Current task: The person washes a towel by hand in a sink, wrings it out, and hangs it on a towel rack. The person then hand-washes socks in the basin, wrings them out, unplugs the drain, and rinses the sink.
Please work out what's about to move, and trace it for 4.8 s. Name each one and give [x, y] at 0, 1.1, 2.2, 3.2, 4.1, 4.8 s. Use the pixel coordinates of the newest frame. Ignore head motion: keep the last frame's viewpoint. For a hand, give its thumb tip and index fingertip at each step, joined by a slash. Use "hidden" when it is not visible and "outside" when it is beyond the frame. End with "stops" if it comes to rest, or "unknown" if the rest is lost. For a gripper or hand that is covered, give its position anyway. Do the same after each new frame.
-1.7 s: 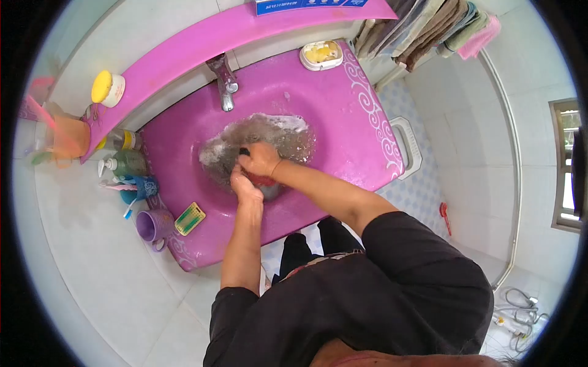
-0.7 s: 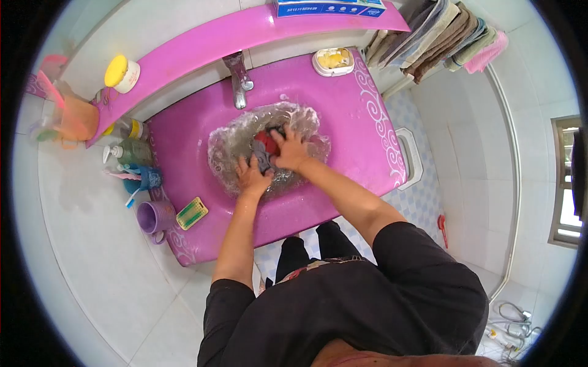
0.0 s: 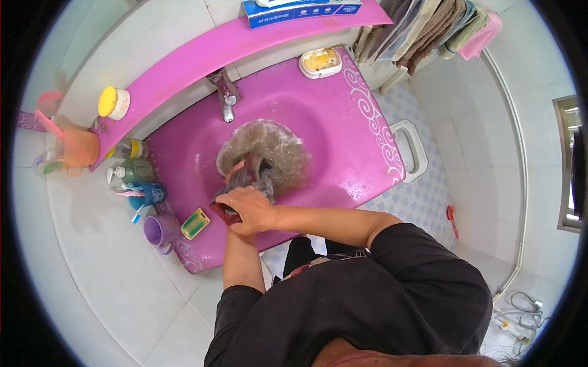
bundle of gray, red and black socks: [244, 195] [248, 170] [247, 163] [279, 171] [277, 170] [253, 204]
left hand: [225, 188]/[237, 180] [222, 171]/[222, 168] [259, 189]/[245, 168] [252, 169]/[284, 163] [278, 192]/[261, 177] [218, 196]/[231, 178]
right hand: [235, 223]/[229, 208] [276, 172]/[268, 151] [272, 173]/[260, 155] [287, 133]/[276, 140] [256, 148]/[257, 146] [265, 196]/[263, 190]

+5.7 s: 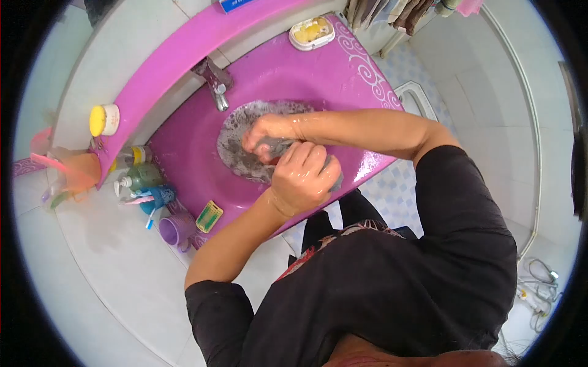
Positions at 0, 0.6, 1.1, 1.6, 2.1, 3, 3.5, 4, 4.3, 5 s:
bundle of gray, red and black socks: [289, 154] [282, 161] [246, 246] [246, 242] [249, 242] [250, 242] [251, 242] [249, 235] stops
left hand: [325, 180]/[331, 161] [306, 182]/[309, 172] [232, 246]/[226, 242] [226, 243]/[225, 238] [227, 243]/[225, 237] [227, 242]/[226, 237] [227, 242]/[226, 236] [223, 235]/[224, 230] [222, 234]/[224, 229] [222, 237]/[228, 231]
right hand: [248, 145]/[256, 145] [249, 149]/[253, 152] [273, 156]/[269, 145] [263, 151]/[264, 145] [263, 151]/[264, 146] [268, 153]/[269, 146] [269, 147]/[268, 140] [283, 153]/[278, 142] [367, 151]/[365, 139] [376, 151]/[378, 138]

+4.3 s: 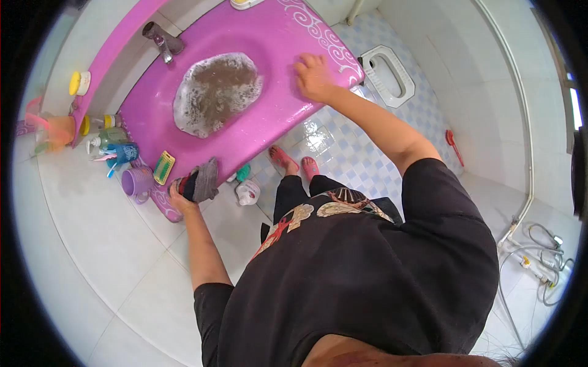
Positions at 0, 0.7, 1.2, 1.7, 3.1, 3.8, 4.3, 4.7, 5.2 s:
chrome faucet lever: [162, 43] [162, 43] [162, 43] [162, 43] [162, 43] [162, 43] [157, 31] [161, 24] [161, 24]
right hand: [299, 79]/[296, 68] [311, 78]/[310, 66] [312, 79]/[311, 65] [310, 77]/[309, 64] [308, 80]/[307, 65] [169, 41]/[169, 46] [157, 19]/[153, 22] [182, 74]/[178, 81] [203, 58]/[201, 61]

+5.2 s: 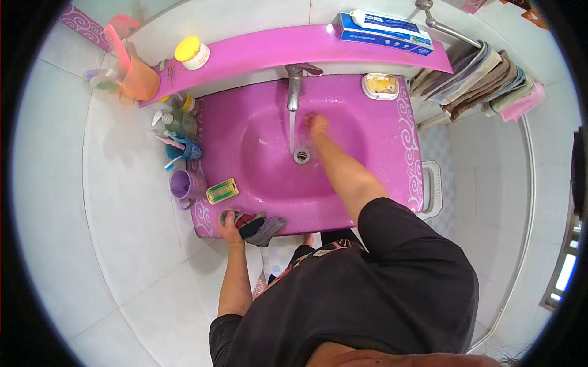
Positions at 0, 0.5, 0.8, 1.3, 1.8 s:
right hand: [309, 113]/[305, 113] [306, 121]/[310, 125] [311, 76]/[316, 60] [305, 158]/[306, 144] [310, 169]/[310, 153]

